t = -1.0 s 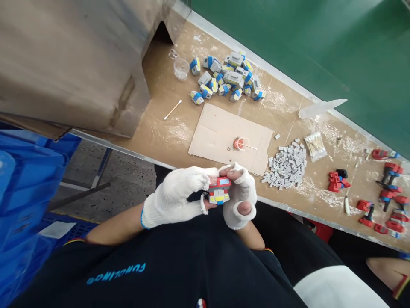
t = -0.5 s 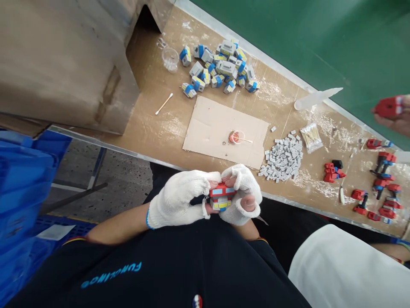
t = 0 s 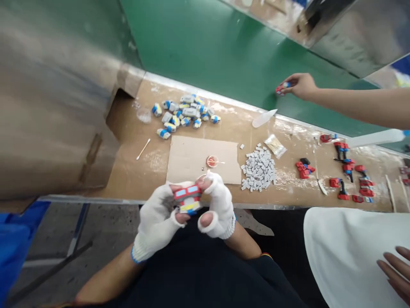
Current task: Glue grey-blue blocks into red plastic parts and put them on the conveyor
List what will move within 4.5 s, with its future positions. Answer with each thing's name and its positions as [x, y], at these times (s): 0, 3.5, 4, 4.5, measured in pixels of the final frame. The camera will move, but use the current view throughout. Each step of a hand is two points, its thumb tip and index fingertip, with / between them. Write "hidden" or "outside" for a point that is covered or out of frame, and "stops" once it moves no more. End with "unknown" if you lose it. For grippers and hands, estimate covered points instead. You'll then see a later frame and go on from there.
red toy assembly with grey-blue block: [188, 199] [142, 24] stops
right hand: [192, 223]/[195, 191] [247, 186]/[242, 189] [246, 187]/[243, 189] [224, 168]/[225, 161]

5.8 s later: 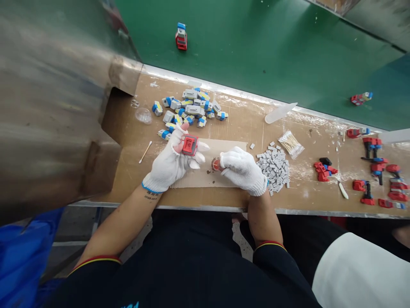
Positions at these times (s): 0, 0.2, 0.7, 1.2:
left hand: [187, 139]/[193, 123] [185, 140]/[193, 128] [185, 148]/[198, 140] [188, 142]/[187, 135]
right hand: [223, 165]/[222, 173] [222, 161]/[226, 171] [223, 159]/[228, 168] [226, 158]/[229, 167]

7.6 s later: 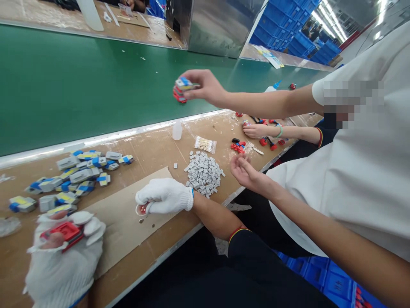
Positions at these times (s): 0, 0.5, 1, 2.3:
red plastic housing: [65, 234] [66, 233] [67, 233] [55, 241]
right hand: [142, 208]/[152, 209] [226, 236]/[217, 240] [143, 204]/[154, 208] [83, 216]/[76, 234]

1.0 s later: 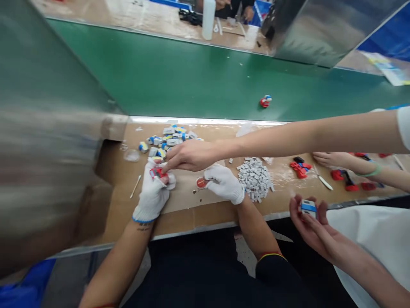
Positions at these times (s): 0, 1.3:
left hand: [171, 176]/[159, 163] [154, 180]/[157, 163]
right hand: [207, 179]/[212, 186] [173, 168]/[164, 178]

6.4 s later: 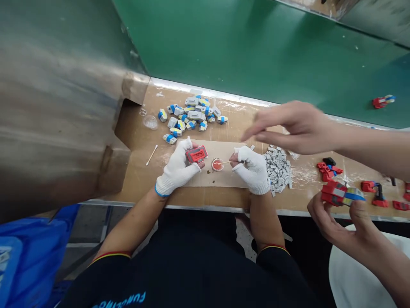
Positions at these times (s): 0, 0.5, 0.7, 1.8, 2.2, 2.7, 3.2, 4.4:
red plastic housing: [197, 154] [197, 156] [198, 156] [206, 168] [206, 168] [205, 168] stops
thin wooden glue swab: [227, 162] [226, 161] [226, 161] [221, 163] [218, 163] [220, 163] [223, 162] [221, 167]
left hand: [203, 163]/[196, 149] [204, 165]/[198, 152] [204, 165]/[198, 151] [212, 179]/[208, 162] [211, 180]/[207, 162] [211, 179]/[207, 162] [205, 176]/[204, 161] [206, 175]/[204, 161]

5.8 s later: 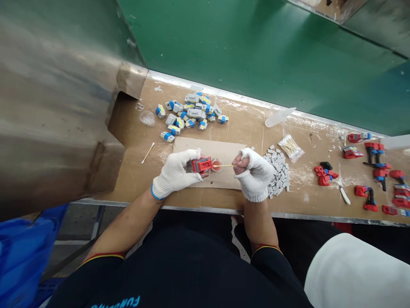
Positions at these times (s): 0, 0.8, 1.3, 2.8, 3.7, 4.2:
thin wooden glue swab: [226, 165] [218, 166] [234, 163] hidden [220, 169] [219, 170]
left hand: [205, 175]/[201, 160] [202, 178]/[203, 162] [204, 177]/[202, 162] [194, 161]/[211, 160] [197, 157]/[212, 167] [199, 160]/[207, 166]
right hand: [230, 162]/[232, 171] [223, 162]/[225, 172] [241, 162]/[243, 167] unknown

